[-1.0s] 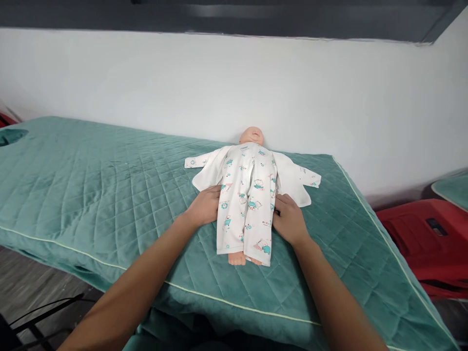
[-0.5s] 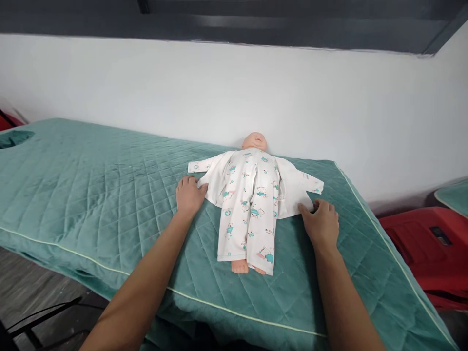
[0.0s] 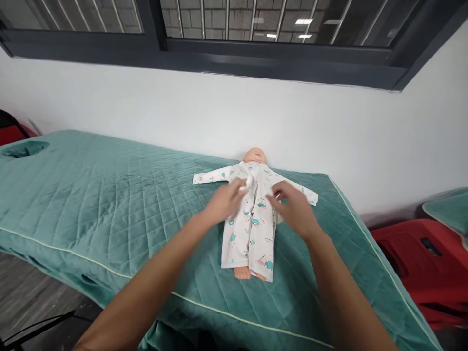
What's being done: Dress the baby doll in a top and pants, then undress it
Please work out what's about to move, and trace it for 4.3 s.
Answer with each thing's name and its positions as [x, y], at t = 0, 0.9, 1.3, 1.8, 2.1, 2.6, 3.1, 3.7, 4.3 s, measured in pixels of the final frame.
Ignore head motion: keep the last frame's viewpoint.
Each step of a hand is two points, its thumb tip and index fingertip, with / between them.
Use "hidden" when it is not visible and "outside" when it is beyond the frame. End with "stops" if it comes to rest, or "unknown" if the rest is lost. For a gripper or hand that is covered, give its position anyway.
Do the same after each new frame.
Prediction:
left hand: [244, 189]/[244, 190] [253, 164]/[254, 165] [252, 162]/[252, 163] [256, 161]/[257, 162] [253, 163]/[257, 162] [254, 164]/[256, 165] [252, 166]/[254, 163] [254, 168]/[257, 162] [253, 167]/[258, 166]
right hand: [275, 195]/[277, 195] [259, 166]/[263, 170] [263, 164]/[262, 166] [261, 163]/[258, 163] [262, 162]/[258, 160] [259, 165]/[256, 162] [257, 170]/[256, 166] stops

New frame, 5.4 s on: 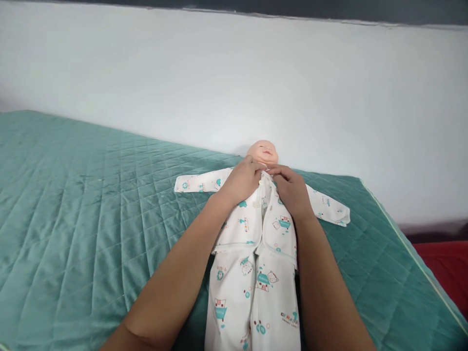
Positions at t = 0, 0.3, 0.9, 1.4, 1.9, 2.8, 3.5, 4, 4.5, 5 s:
left hand: [259, 169]/[269, 170] [258, 169]/[267, 170] [253, 167]/[265, 164] [259, 186]/[261, 186] [263, 182]/[264, 186] [261, 189]/[265, 190] [263, 189]/[269, 184] [258, 187]/[264, 181] [256, 186]/[269, 184] [256, 185]/[268, 183]
right hand: [276, 176]/[267, 174] [276, 176]/[264, 172] [268, 176]/[256, 164] [269, 194]/[274, 190] [271, 191]/[271, 190] [263, 196]/[267, 189] [265, 197]/[264, 187] [263, 198]/[265, 185] [262, 196]/[266, 185] [271, 191]/[272, 186]

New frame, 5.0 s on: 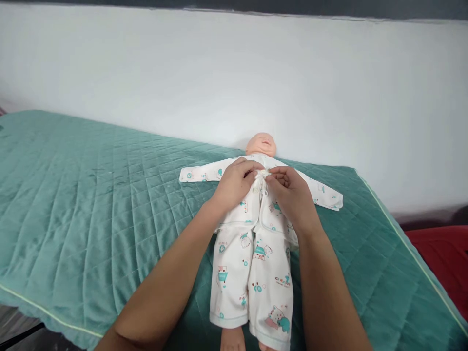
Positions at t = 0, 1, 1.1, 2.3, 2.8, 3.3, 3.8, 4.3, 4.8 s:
left hand: [254, 172]/[265, 170] [256, 180]/[258, 186] [256, 186]/[257, 190] [266, 194]/[260, 195] [263, 196]/[257, 195] [260, 199]/[255, 193] [261, 197]/[257, 193] [259, 199]/[258, 191] [254, 199]/[257, 194]
right hand: [268, 176]/[269, 172] [262, 188]/[273, 198] [259, 196]/[271, 202] [262, 197]/[264, 196] [258, 202]/[261, 195] [255, 203]/[261, 196] [252, 204]/[256, 196] [253, 206]/[258, 193] [259, 198]/[260, 195]

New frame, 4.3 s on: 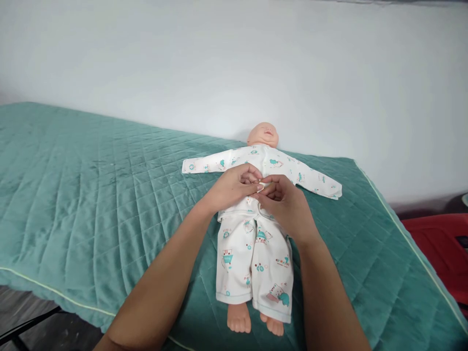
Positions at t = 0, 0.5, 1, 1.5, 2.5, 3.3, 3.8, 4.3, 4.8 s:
white printed baby pants: [255, 260] [255, 260] [255, 260] [255, 260] [255, 260] [255, 260] [255, 260] [255, 260] [255, 251]
left hand: [262, 187]/[262, 180] [258, 187]/[260, 183] [257, 182]/[258, 186] [260, 172]/[267, 161] [260, 176]/[267, 163] [204, 174]/[202, 156] [168, 193]/[168, 178] [145, 317]/[145, 283] [224, 293]/[225, 290]
right hand: [256, 194]/[261, 182] [263, 186]/[263, 184] [271, 180]/[270, 180] [269, 180]/[269, 166] [267, 180]/[264, 167] [298, 184]/[304, 169] [337, 222]/[342, 207] outside/[349, 328] [254, 304]/[245, 286]

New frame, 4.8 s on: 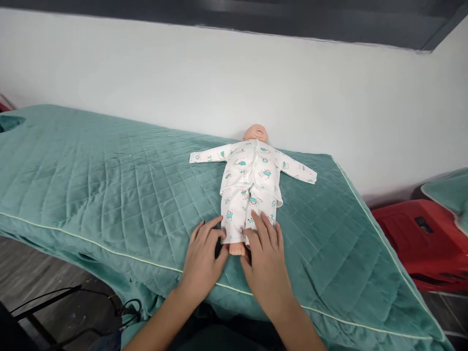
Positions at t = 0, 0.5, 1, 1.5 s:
left hand: [225, 242]/[226, 239] [216, 250]/[219, 245] [246, 245]/[251, 238] [244, 253]/[251, 247]
right hand: [247, 244]/[241, 234] [249, 252]/[244, 249] [265, 255]/[266, 239] [272, 257]/[271, 255]

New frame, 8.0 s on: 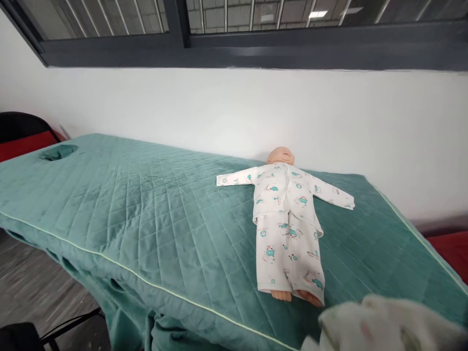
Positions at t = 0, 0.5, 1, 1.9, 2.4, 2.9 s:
bundled cream cloth: hidden [461, 272] [397, 269] stops

